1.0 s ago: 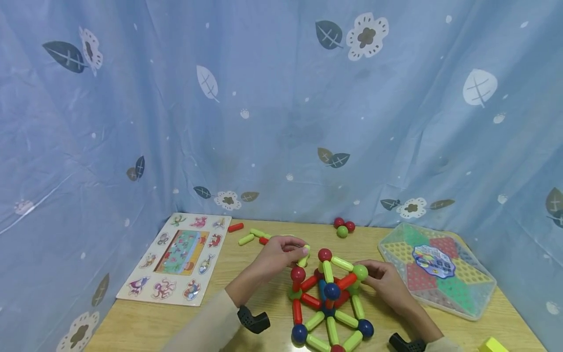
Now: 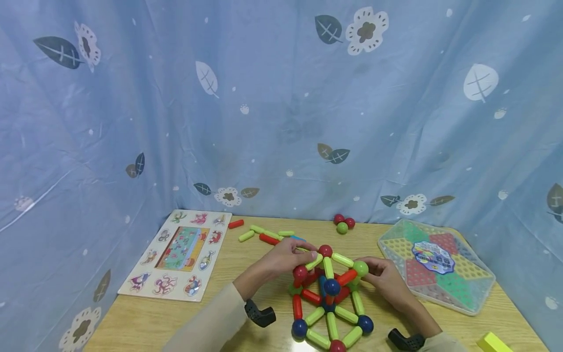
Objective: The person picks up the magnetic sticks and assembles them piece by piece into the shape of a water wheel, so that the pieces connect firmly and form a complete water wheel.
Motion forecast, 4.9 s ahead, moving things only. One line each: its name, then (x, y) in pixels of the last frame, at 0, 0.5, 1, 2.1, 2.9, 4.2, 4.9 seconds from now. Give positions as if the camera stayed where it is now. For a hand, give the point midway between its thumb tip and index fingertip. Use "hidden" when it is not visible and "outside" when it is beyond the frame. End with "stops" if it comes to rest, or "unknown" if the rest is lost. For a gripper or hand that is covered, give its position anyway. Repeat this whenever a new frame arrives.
lime green magnetic stick: (314, 262) (315, 261) (315, 261) (315, 261) (315, 261) (324, 259) (328, 258)
lime green magnetic stick: (246, 236) (246, 236) (246, 236) (317, 279) (320, 281) (319, 276) (322, 274)
left hand: (318, 255) (277, 247) (247, 230) (323, 282) (319, 284) (308, 282) (242, 220)
right hand: (357, 269) (357, 270) (356, 271) (356, 270) (356, 271) (358, 284) (357, 285)

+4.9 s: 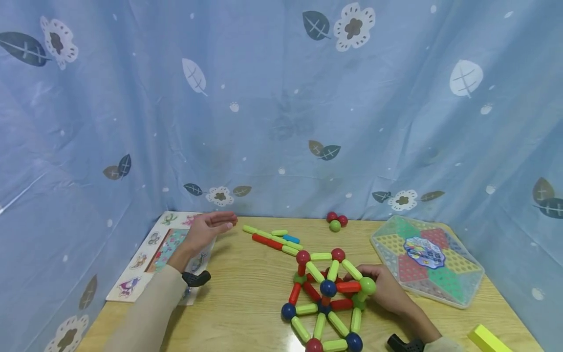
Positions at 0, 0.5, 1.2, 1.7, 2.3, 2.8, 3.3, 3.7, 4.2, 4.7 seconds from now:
lime green magnetic stick: (321, 256) (321, 256) (321, 256) (321, 256) (334, 271) stops
red magnetic stick: (233, 220) (234, 227) (287, 291) (290, 302) (286, 290) stops
green magnetic ball: (335, 226) (335, 226) (335, 226) (335, 226) (335, 226) (334, 225) (334, 226) (313, 239) (288, 280) (288, 280)
red magnetic ball: (342, 221) (342, 221) (342, 221) (342, 221) (342, 221) (342, 221) (341, 215) (344, 217) (358, 225) (358, 225)
left hand: (233, 221) (236, 228) (291, 292) (297, 307) (291, 296) stops
right hand: (350, 283) (351, 283) (351, 284) (350, 283) (357, 288) (344, 224) (336, 225) (317, 240) (289, 279) (308, 261)

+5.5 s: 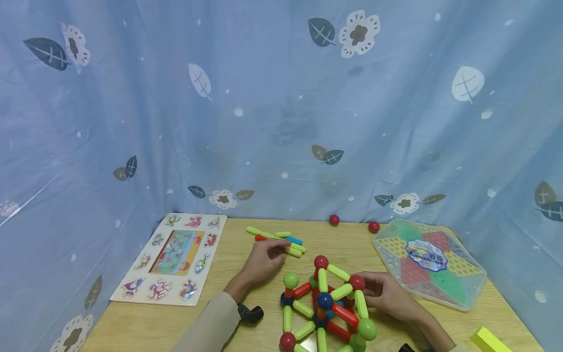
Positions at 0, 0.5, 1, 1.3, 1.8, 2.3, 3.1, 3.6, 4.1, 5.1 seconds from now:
lime green magnetic stick: (294, 252) (290, 255) (295, 260) (303, 266) (308, 272) (314, 267) stops
red magnetic stick: (274, 247) (274, 247) (274, 247) (274, 247) (274, 247) (274, 247) (274, 247) (274, 250) (269, 240) (330, 290)
left hand: (290, 253) (295, 256) (300, 252) (310, 259) (312, 270) (288, 282) (271, 253) (273, 251) (267, 243) (328, 290)

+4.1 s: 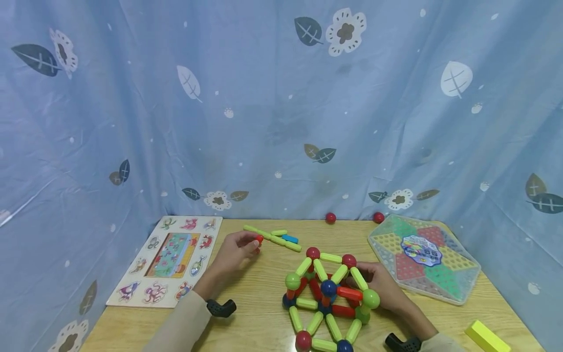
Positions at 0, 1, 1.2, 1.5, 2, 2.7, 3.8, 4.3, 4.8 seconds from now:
magnetic stick-and-ball wheel: (327, 299) (328, 300) (328, 300) (327, 299) (326, 294) (317, 294) (308, 294) (303, 298) (303, 297)
lime green magnetic stick: (331, 257) (331, 257) (331, 257) (331, 257) (327, 253) (303, 253) (280, 289) (282, 309) (283, 309)
lime green magnetic stick: (320, 270) (320, 270) (320, 270) (320, 270) (319, 267) (302, 270) (292, 275) (288, 289) (287, 289)
red magnetic stick: (291, 293) hidden hidden hidden (290, 294) (282, 307) hidden hidden hidden
green magnetic ball: (293, 282) (293, 282) (292, 281) (292, 281) (290, 281) (280, 293) (328, 321) (339, 312) (340, 309)
lime green magnetic stick: (304, 267) (304, 267) (304, 267) (304, 267) (299, 265) (284, 275) (306, 314) (319, 319) (321, 317)
red magnetic stick: (259, 241) (312, 285) (311, 286) (313, 286) (308, 280) (299, 287) (318, 298) (321, 296) (321, 293)
left hand: (262, 243) (321, 288) (318, 291) (317, 291) (298, 261) (291, 279) (286, 285) (268, 302) (281, 285)
right hand: (347, 279) (347, 279) (348, 279) (347, 280) (345, 270) (355, 303) (341, 289) (341, 296) (333, 322)

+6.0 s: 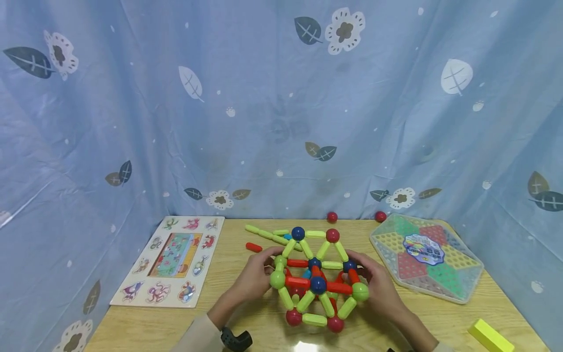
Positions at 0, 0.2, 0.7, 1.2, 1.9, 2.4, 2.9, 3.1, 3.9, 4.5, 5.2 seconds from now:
red magnetic stick: (354, 277) (353, 282) (351, 280) (351, 289) stops
green magnetic ball: (360, 291) (358, 303) (356, 301) (354, 308) stops
lime green magnetic stick: (347, 308) (342, 313) (342, 310) (340, 317) stops
red magnetic stick: (340, 287) (337, 300) (336, 300) (334, 306) stops
red magnetic stick: (253, 247) (253, 247) (253, 247) (253, 247) (253, 247) (253, 247) (257, 252) (259, 249) (326, 289) (331, 300) (330, 301)
left hand: (284, 264) (285, 262) (279, 257) (287, 258) (257, 249) (248, 236) (259, 254) (261, 253) (331, 292) (336, 304) (264, 248)
right hand: (346, 266) (345, 267) (350, 257) (341, 261) (350, 269) (344, 276) (336, 279) stops

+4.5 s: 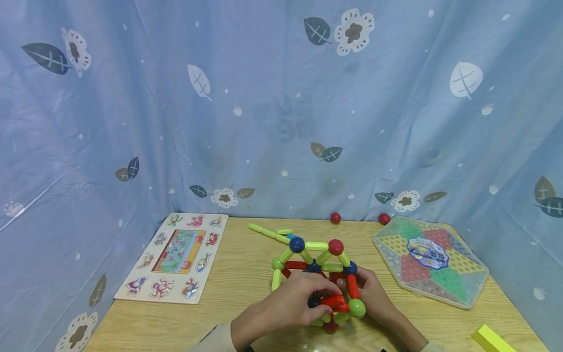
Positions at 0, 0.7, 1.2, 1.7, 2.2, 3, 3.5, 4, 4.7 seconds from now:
lime green magnetic stick: hidden hidden hidden hidden (277, 232) (300, 292) stops
left hand: (339, 305) (268, 247) (292, 241) unknown

